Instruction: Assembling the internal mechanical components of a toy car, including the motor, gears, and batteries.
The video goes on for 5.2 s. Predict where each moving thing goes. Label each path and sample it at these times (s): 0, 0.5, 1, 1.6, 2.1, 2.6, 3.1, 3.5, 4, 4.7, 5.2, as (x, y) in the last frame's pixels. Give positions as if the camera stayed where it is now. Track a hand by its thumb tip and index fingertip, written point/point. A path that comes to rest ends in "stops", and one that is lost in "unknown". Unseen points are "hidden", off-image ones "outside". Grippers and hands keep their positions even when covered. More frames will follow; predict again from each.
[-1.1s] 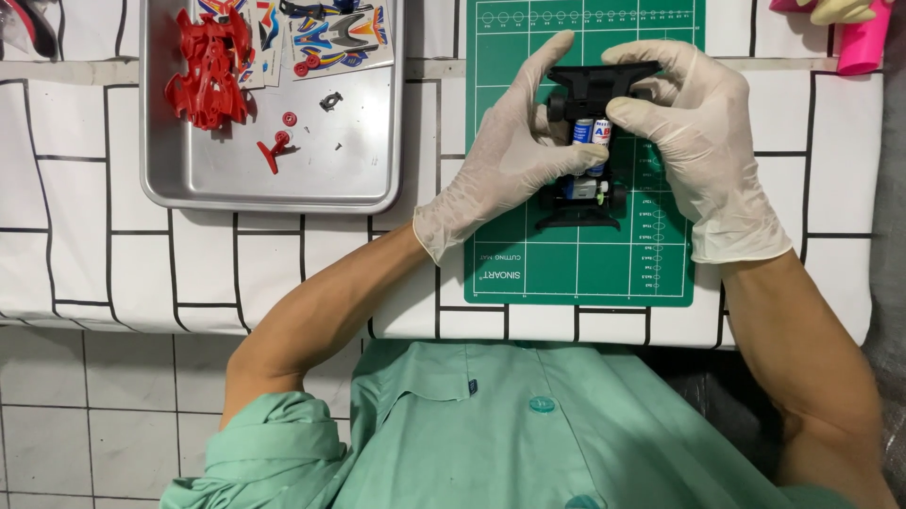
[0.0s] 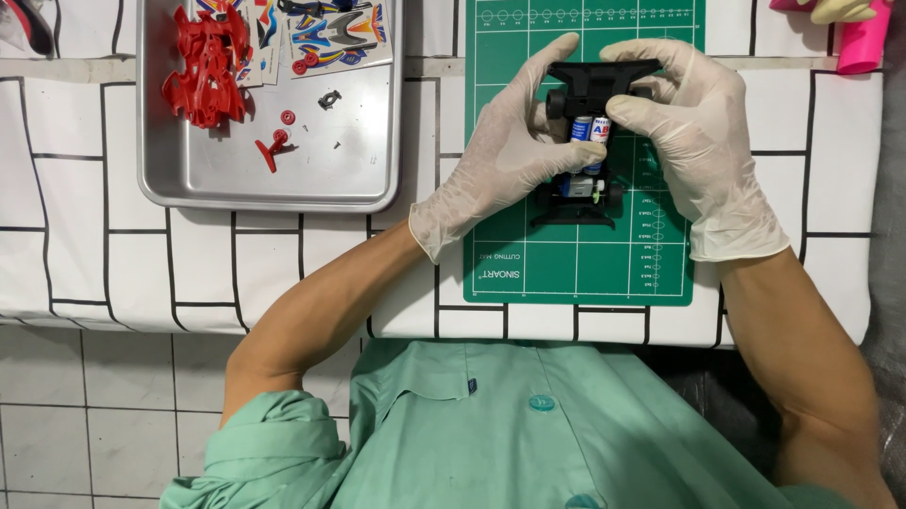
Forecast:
black toy car chassis: (589, 144) (594, 144) (586, 141) (586, 141) (586, 140) (594, 140) (571, 127) (568, 141) (570, 149) stops
pair of blue and white AA batteries: (589, 140) (593, 141) (587, 138) (586, 138) (587, 138) (594, 138) (572, 121) (570, 128) (572, 136) (577, 135) (588, 116)
left hand: (597, 151)/(574, 37) (604, 152)/(584, 41) (599, 149)/(577, 44) (600, 149)/(577, 42) (600, 149)/(577, 43) (607, 152)/(588, 46) (589, 140)/(526, 8) (564, 150)/(572, 86) (568, 142)/(574, 97) (573, 123)/(573, 102) (579, 107)/(581, 98)
right hand: (608, 107)/(615, 53) (613, 105)/(605, 47) (604, 103)/(609, 51) (604, 102)/(607, 47) (604, 102)/(606, 47) (619, 103)/(604, 30) (601, 87)/(616, 27) (597, 91)/(608, 39) (574, 157)/(577, 107) (585, 135)/(581, 93) (598, 99)/(587, 94)

